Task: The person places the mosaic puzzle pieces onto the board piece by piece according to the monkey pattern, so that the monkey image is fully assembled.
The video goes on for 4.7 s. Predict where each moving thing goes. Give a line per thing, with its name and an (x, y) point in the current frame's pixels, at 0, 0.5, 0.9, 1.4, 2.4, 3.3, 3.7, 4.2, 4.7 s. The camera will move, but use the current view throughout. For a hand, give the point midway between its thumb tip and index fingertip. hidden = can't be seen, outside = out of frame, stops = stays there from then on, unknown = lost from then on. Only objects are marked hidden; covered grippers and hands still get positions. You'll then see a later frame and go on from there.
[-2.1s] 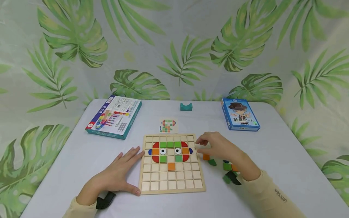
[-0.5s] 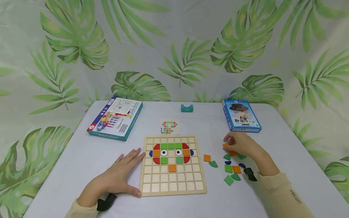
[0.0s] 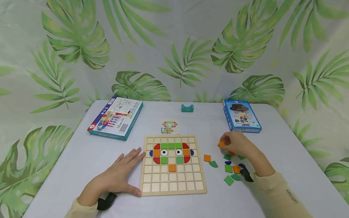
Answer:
orange square tile: (221, 144) (201, 146) (182, 156) (169, 167) (165, 168) stops
right hand: (221, 145) (202, 147) (184, 157) (170, 167) (166, 169) (175, 165) (197, 156) (225, 152) (233, 153)

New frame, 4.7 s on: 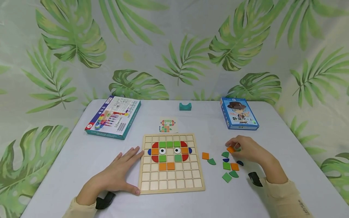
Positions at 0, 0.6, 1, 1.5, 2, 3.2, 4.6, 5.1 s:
orange square tile: (231, 150) (230, 148) (228, 147) (218, 148) (200, 156) (172, 174) stops
right hand: (230, 151) (230, 150) (228, 149) (217, 149) (201, 156) (173, 175) (171, 176) (182, 170)

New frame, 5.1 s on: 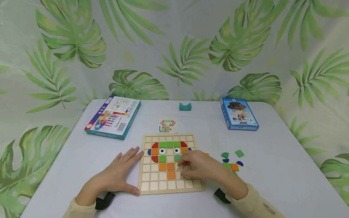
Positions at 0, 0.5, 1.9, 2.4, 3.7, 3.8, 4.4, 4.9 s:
mint green square tile: (227, 177) (227, 177) (227, 177) (226, 177) (174, 170) (171, 172) (164, 177) (164, 176)
right hand: (182, 170) (203, 161) (229, 170) (228, 177) (179, 170) (176, 172) (170, 177) (168, 175)

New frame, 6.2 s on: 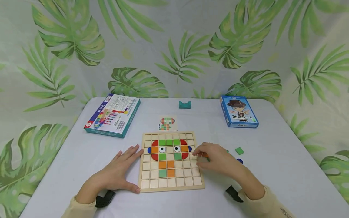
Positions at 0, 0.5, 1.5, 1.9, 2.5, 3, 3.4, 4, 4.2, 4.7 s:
orange square tile: (234, 165) (234, 165) (234, 164) (235, 163) (211, 161) (189, 169) (175, 178) (172, 181) stops
right hand: (198, 159) (231, 158) (236, 165) (235, 164) (213, 162) (191, 170) (178, 178) (174, 181) stops

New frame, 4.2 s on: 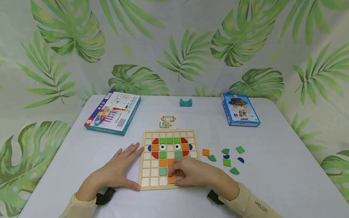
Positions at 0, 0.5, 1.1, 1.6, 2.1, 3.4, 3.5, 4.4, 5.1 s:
mint green square tile: (240, 150) (240, 150) (240, 150) (240, 150) (240, 150) (239, 152) (236, 152) (193, 164) (169, 179)
right hand: (175, 180) (174, 181) (174, 182) (197, 165) (233, 147) (238, 153) (236, 153) (194, 165) (170, 180)

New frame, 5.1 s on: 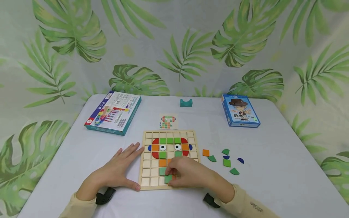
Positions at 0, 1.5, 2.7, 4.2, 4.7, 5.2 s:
green quarter-circle tile: (226, 151) (226, 151) (225, 151) (205, 146) (178, 153) (159, 162)
right hand: (170, 180) (167, 181) (226, 152) (207, 147) (182, 154) (162, 162)

